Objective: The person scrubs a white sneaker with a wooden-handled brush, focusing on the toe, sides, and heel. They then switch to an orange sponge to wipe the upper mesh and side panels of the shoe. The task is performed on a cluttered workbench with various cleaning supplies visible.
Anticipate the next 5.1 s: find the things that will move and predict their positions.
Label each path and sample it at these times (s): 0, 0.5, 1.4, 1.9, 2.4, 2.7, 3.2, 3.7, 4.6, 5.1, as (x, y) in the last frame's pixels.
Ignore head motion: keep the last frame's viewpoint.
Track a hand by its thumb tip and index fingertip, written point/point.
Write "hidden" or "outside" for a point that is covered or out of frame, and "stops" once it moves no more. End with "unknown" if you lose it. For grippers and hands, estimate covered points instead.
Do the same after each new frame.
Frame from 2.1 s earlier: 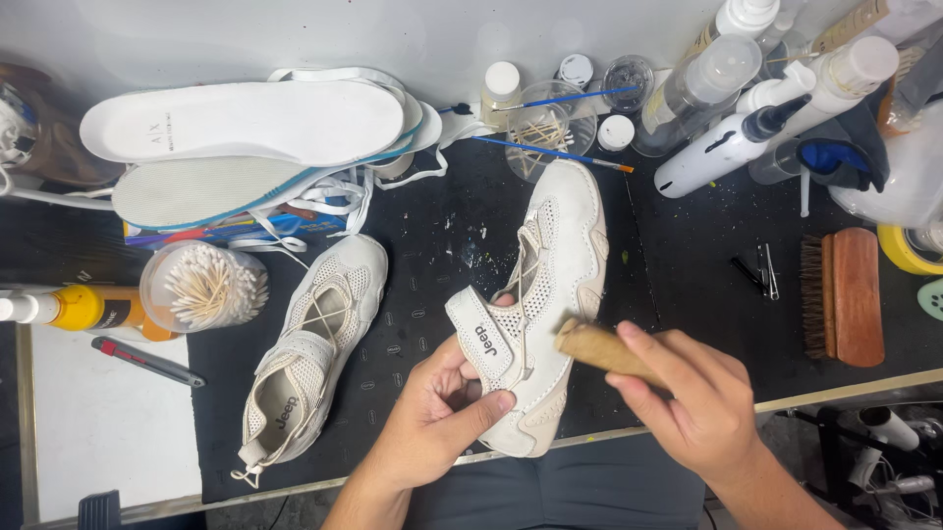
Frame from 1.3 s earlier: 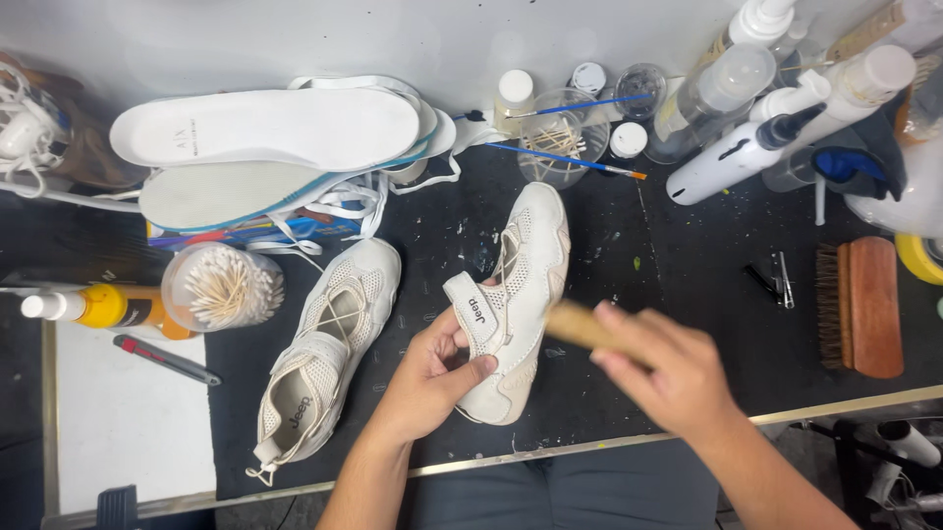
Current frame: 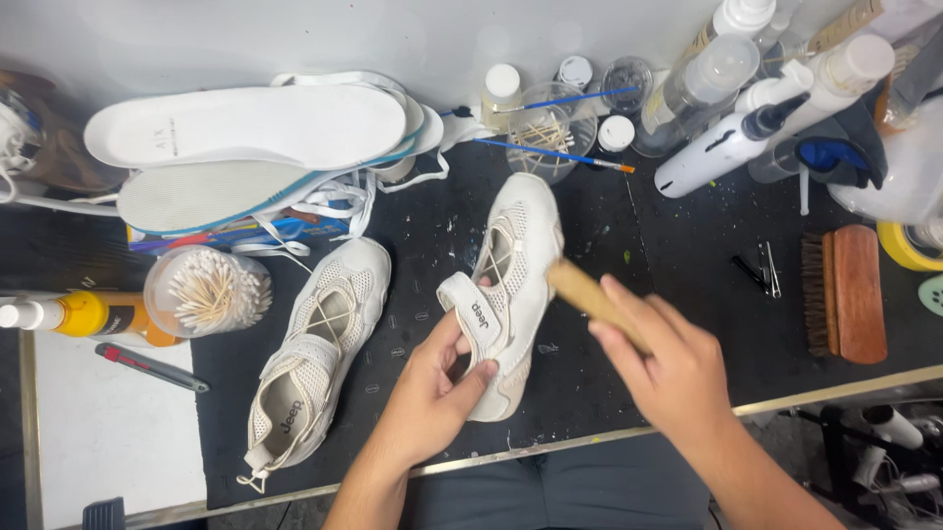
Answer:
white Jeep mesh sneaker: (508, 294) (515, 290) (514, 287) (533, 297) (557, 306) (559, 308) (557, 303) (547, 304) (525, 342) (487, 327)
long wooden-handled brush: (611, 311) (621, 345) (653, 299) (696, 313) (694, 314) (694, 314) (694, 314) (694, 314) (694, 314) (679, 309)
left hand: (494, 365)/(488, 284) (485, 395)/(481, 281) (483, 388)/(447, 281) (495, 411)/(449, 291) (510, 420)/(472, 296) (509, 428)/(475, 304) (506, 426)/(481, 310) (505, 407)/(472, 299) (518, 390)/(522, 313) (480, 365)/(491, 292)
right hand: (598, 329)/(610, 278) (588, 372)/(580, 328) (605, 323)/(616, 282) (645, 310)/(659, 279) (595, 422)/(601, 287) (571, 400)/(592, 283) (573, 362)/(589, 268) (540, 391)/(559, 290) (540, 391)/(541, 322) (642, 316)/(648, 274)

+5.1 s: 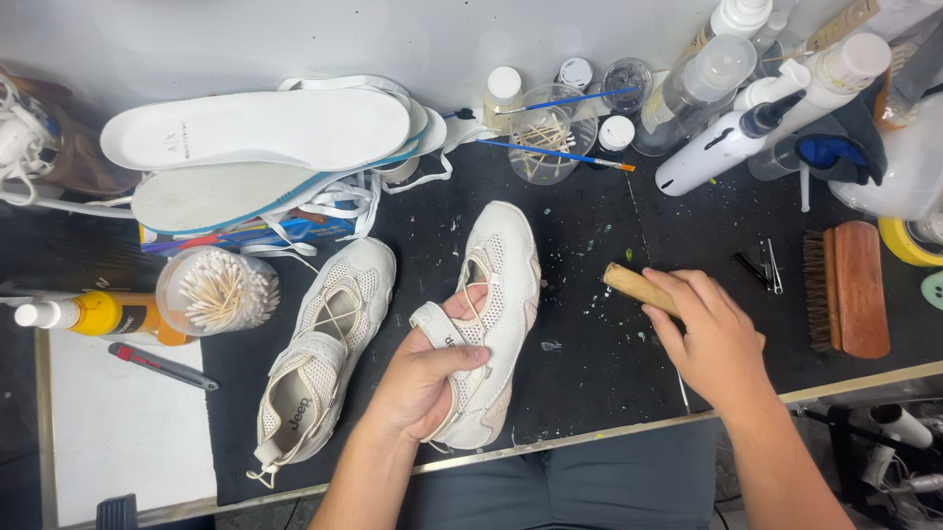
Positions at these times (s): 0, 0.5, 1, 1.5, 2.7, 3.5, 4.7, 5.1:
white Jeep mesh sneaker: (489, 324) (470, 340) (477, 343) (478, 340) (485, 341) (489, 344) (474, 333) (474, 333)
long wooden-handled brush: (678, 305) (578, 347) (601, 310) (579, 347) (598, 352) (633, 331) (591, 326) (589, 356)
left hand: (482, 360)/(493, 290) (469, 386)/(483, 317) (471, 398)/(489, 325) (473, 394)/(486, 321) (477, 403)/(495, 325) (476, 407)/(498, 331) (464, 404)/(476, 322) (470, 410)/(486, 328)
right hand: (642, 313)/(648, 272) (539, 365)/(536, 320) (566, 327)/(577, 282) (539, 362)/(544, 318) (556, 366)/(555, 323) (575, 359)/(576, 317) (560, 346)/(565, 295) (552, 371)/(548, 321)

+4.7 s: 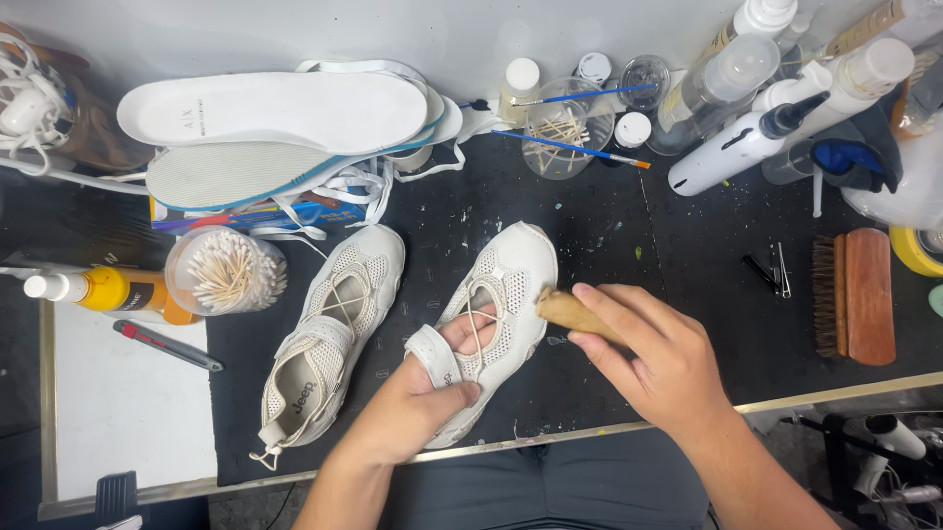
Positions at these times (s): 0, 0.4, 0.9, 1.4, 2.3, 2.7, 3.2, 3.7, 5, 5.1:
white Jeep mesh sneaker: (486, 327) (486, 327) (504, 336) (494, 336) (494, 339) (498, 338) (499, 336) (496, 334) (477, 315) (477, 314)
long wooden-handled brush: (611, 324) (606, 354) (632, 338) (649, 325) (649, 320) (624, 344) (622, 353) (621, 344) (593, 330) (580, 344)
left hand: (473, 397)/(488, 315) (479, 404)/(498, 322) (478, 420)/(510, 334) (472, 395)/(516, 332) (496, 365)/(515, 305) (504, 367)/(517, 302) (500, 362)/(514, 303) (497, 358)/(512, 301) (491, 331)/(487, 292) (491, 331)/(487, 292)
right hand: (574, 343)/(583, 292) (564, 368)/(564, 318) (580, 372)/(613, 327) (629, 311)/(626, 292) (623, 327)/(626, 285) (602, 346)/(603, 301) (608, 346)/(613, 306) (601, 343)/(611, 304) (571, 335)/(573, 292) (560, 346)/(560, 302)

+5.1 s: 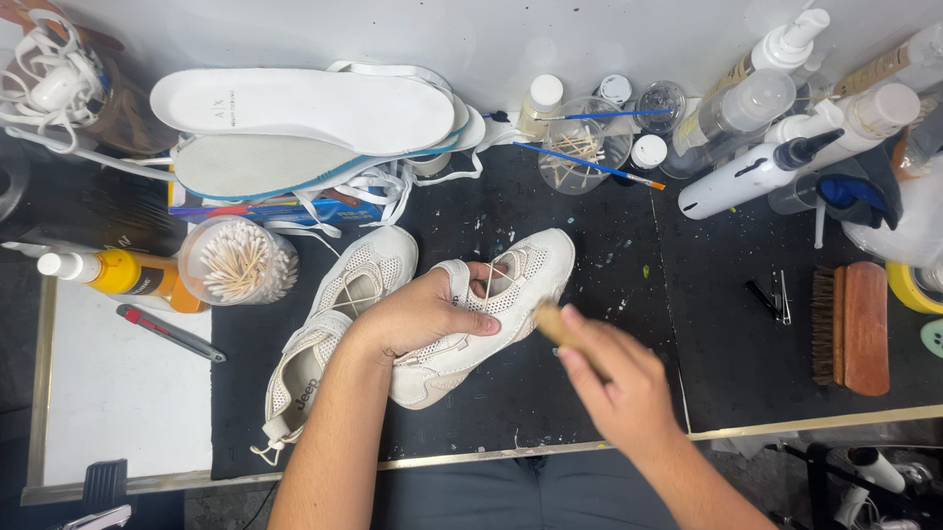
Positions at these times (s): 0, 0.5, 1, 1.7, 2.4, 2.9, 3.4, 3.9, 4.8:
white Jeep mesh sneaker: (483, 315) (483, 317) (492, 311) (489, 313) (494, 322) (494, 324) (495, 322) (497, 307) (521, 291)
long wooden-handled brush: (586, 350) (608, 324) (620, 315) (615, 308) (616, 335) (609, 343) (633, 305) (609, 343) (604, 331)
left hand: (496, 332)/(494, 293) (497, 332)/(493, 295) (493, 343)/(513, 275) (488, 340)/(516, 276) (489, 347)/(521, 286) (487, 348)/(518, 291) (484, 349)/(519, 291) (493, 335)/(517, 262) (527, 329)/(521, 261)
right hand: (566, 351)/(569, 308) (581, 327)/(589, 286) (594, 322)/(603, 280) (582, 311)/(581, 270) (587, 346)/(583, 304) (581, 344)/(577, 301) (608, 309)/(613, 266) (579, 345)/(584, 303) (573, 333)/(574, 288)

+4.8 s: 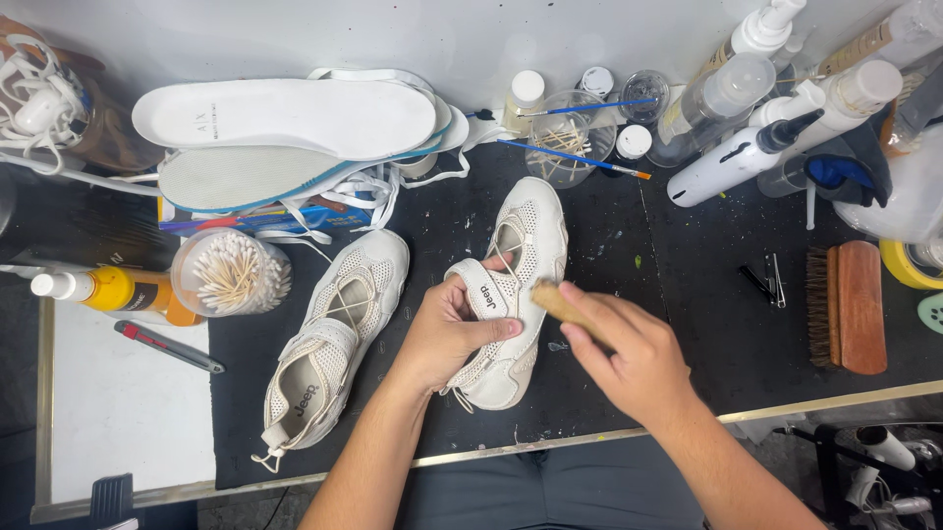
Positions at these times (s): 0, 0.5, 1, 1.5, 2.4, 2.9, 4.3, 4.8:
white Jeep mesh sneaker: (513, 291) (512, 292) (512, 293) (519, 296) (517, 291) (520, 290) (527, 281) (535, 276)
long wooden-handled brush: (595, 327) (603, 310) (601, 337) (610, 322) (599, 319) (607, 321) (610, 358) (607, 371)
left hand: (520, 328)/(512, 262) (518, 330)/(510, 264) (512, 328)/(507, 264) (517, 324)/(515, 261) (517, 322)/(515, 267) (520, 318)/(518, 265) (519, 361)/(479, 267) (517, 358)/(489, 264)
right hand: (565, 331)/(564, 286) (569, 318)/(565, 276) (565, 340)/(558, 299) (571, 334)/(558, 294) (570, 332)/(563, 292) (573, 333)/(569, 292) (574, 356)/(571, 312) (568, 372)/(561, 329)

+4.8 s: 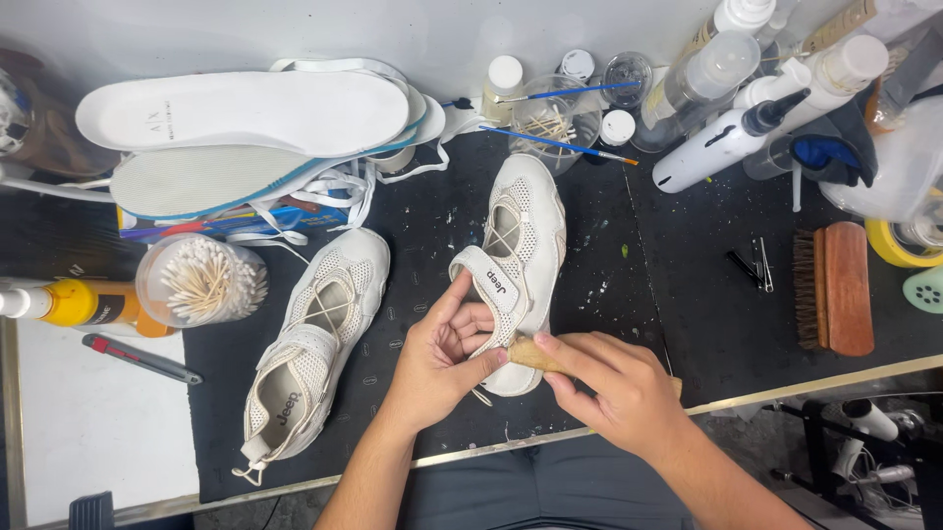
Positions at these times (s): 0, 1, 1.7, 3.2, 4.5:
white Jeep mesh sneaker: (517, 272) (518, 270) (531, 291) (510, 321) (483, 326)
long wooden-handled brush: (592, 368) (619, 334) (611, 322) (624, 344) (617, 319)
left hand: (502, 358)/(469, 262) (493, 353)/(466, 260) (467, 373)/(465, 271) (500, 385)/(455, 325) (518, 370)/(491, 348)
right hand: (554, 370)/(545, 327) (574, 340)/(567, 300) (631, 284)/(611, 272) (598, 339)/(611, 313) (586, 309)/(590, 274)

